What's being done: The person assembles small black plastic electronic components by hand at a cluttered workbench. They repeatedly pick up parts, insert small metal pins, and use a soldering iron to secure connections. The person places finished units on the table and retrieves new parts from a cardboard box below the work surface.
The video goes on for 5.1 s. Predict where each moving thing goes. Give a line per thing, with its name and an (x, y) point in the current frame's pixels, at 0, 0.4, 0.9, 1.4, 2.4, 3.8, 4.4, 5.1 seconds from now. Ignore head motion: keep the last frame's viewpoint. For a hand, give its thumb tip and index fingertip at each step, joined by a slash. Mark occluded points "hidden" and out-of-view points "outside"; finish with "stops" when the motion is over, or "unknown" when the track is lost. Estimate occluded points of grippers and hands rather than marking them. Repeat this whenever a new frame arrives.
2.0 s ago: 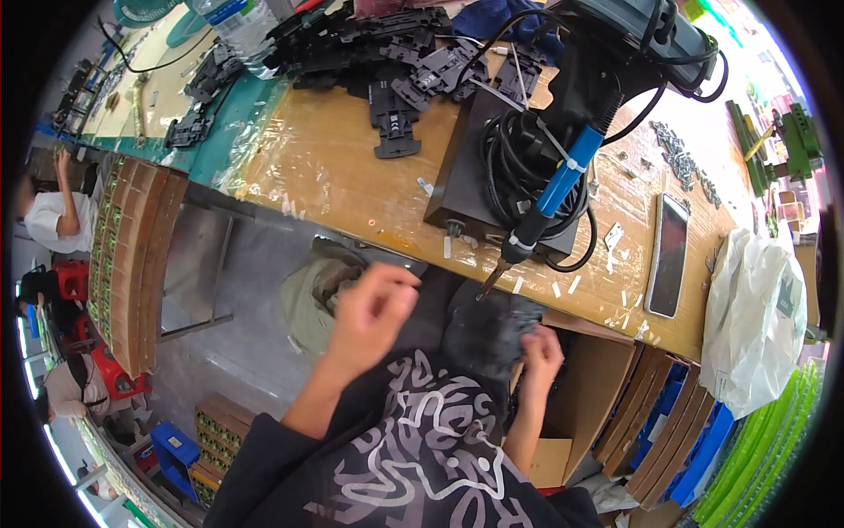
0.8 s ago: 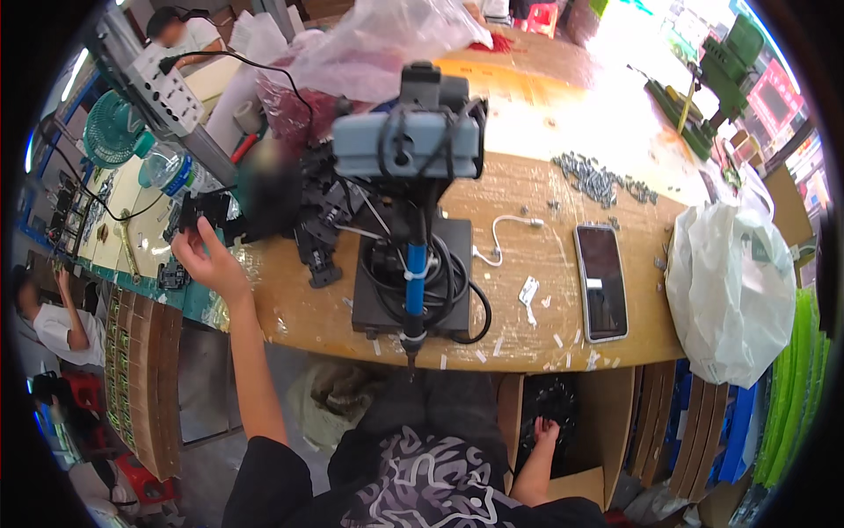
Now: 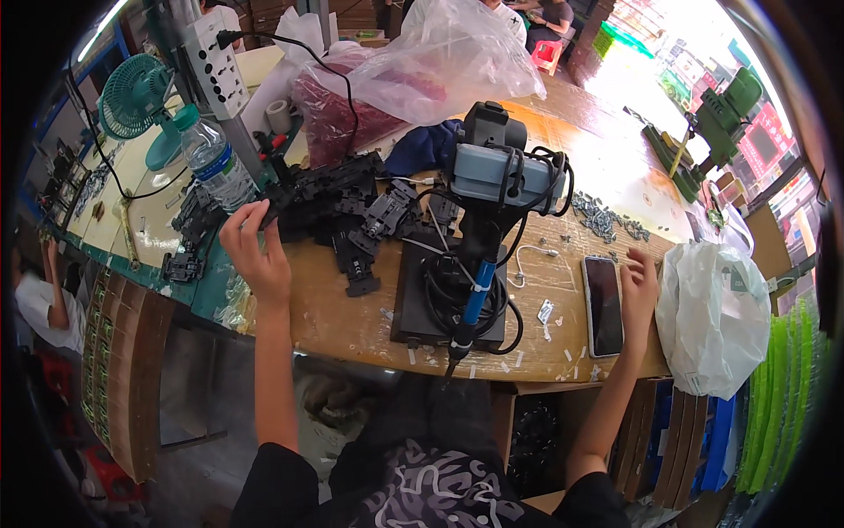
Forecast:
black plastic bracket: (274, 209) (233, 225) (204, 297) (492, 449) (528, 425) (509, 444) (485, 453) (433, 436)
small metal pin: hidden hidden hidden hidden (574, 403) (536, 426) (489, 410) (442, 390)
left hand: (269, 219)/(263, 206) (234, 238)/(216, 235) (186, 305)/(169, 294) (486, 459)/(486, 437) (522, 441)/(519, 411) (502, 454)/(524, 424) (484, 467)/(496, 440) (435, 409)/(443, 408)
right hand: (626, 269)/(632, 255) (598, 247)/(600, 240) (600, 249)/(606, 253) (619, 234)/(619, 233) (570, 407)/(580, 394) (549, 425)/(562, 415) (525, 435)/(526, 425) (456, 424)/(456, 413)

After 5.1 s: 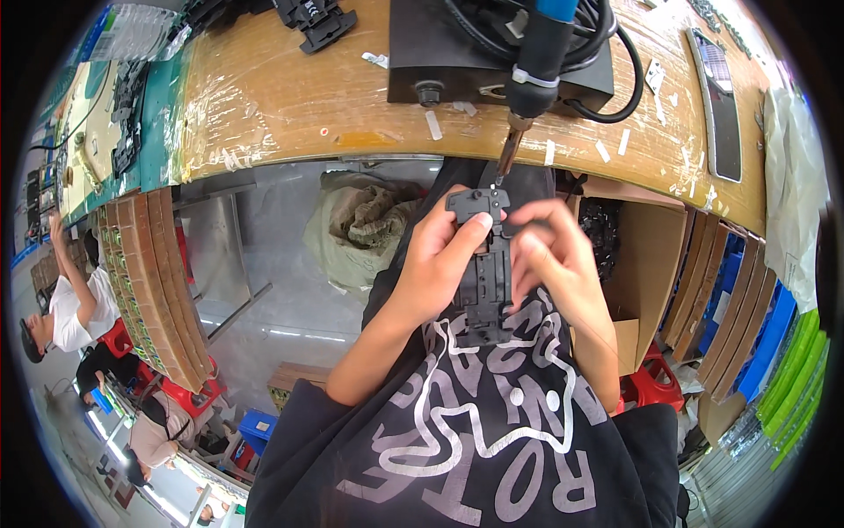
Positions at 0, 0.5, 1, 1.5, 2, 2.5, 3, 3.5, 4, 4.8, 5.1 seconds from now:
black plastic bracket: (483, 267) (484, 266) (483, 269) (483, 267) (484, 261) (481, 257) (482, 260) (479, 257) (479, 249) (609, 254) hidden
small metal pin: (493, 189) (496, 180) (498, 184) (496, 180) (497, 175) (493, 170) (495, 172) hidden hidden hidden hidden
left hand: (484, 222)/(497, 218) (486, 213)/(497, 215) (485, 218)/(497, 218) (489, 213)/(494, 211) (489, 205)/(492, 207) (485, 198)/(491, 199) (485, 201)/(492, 201) (483, 197)/(492, 193) (480, 195)/(487, 195) (256, 125)/(265, 118) (185, 78)/(165, 76)
right hand: (520, 248)/(518, 228) (505, 267)/(508, 239) (506, 271)/(508, 241) (507, 266)/(508, 239) (506, 256)/(507, 231) (504, 250)/(506, 226) (505, 252)/(506, 231) (505, 248)/(505, 228) (501, 241)/(501, 227) (620, 244)/(621, 248) (670, 249)/(668, 249)

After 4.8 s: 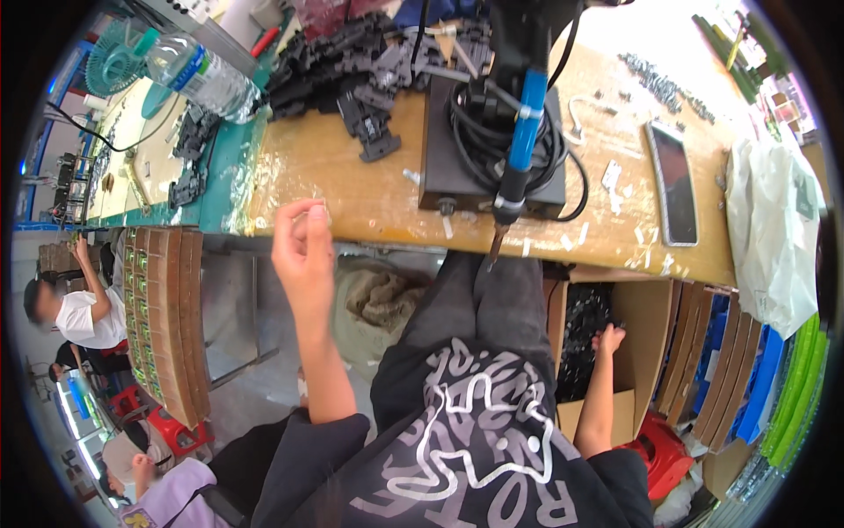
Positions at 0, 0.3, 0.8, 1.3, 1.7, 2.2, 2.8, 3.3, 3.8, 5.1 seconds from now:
black plastic bracket: hidden hidden hidden (270, 113) (267, 113) (244, 176) (574, 343) (565, 330) (555, 333) (553, 335)
small metal pin: hidden hidden hidden hidden hidden hidden (647, 279) (608, 304) (597, 297) (588, 301)
left hand: (315, 211)/(320, 207) (259, 156)/(242, 148) (260, 134)/(263, 104) (242, 138)/(250, 113) (232, 134)/(240, 118) (231, 218)/(199, 195) (552, 397)/(552, 354) (537, 370)/(547, 338) (523, 366)/(538, 337) (519, 368)/(540, 336)
right hand: (610, 322)/(611, 326) (654, 318)/(653, 318) (739, 194)/(744, 185) (688, 143)/(691, 132) (648, 110)/(650, 104) (660, 99)/(658, 92) (643, 284)/(659, 272) (606, 311)/(624, 297) (602, 301)/(616, 269) (594, 301)/(610, 271)

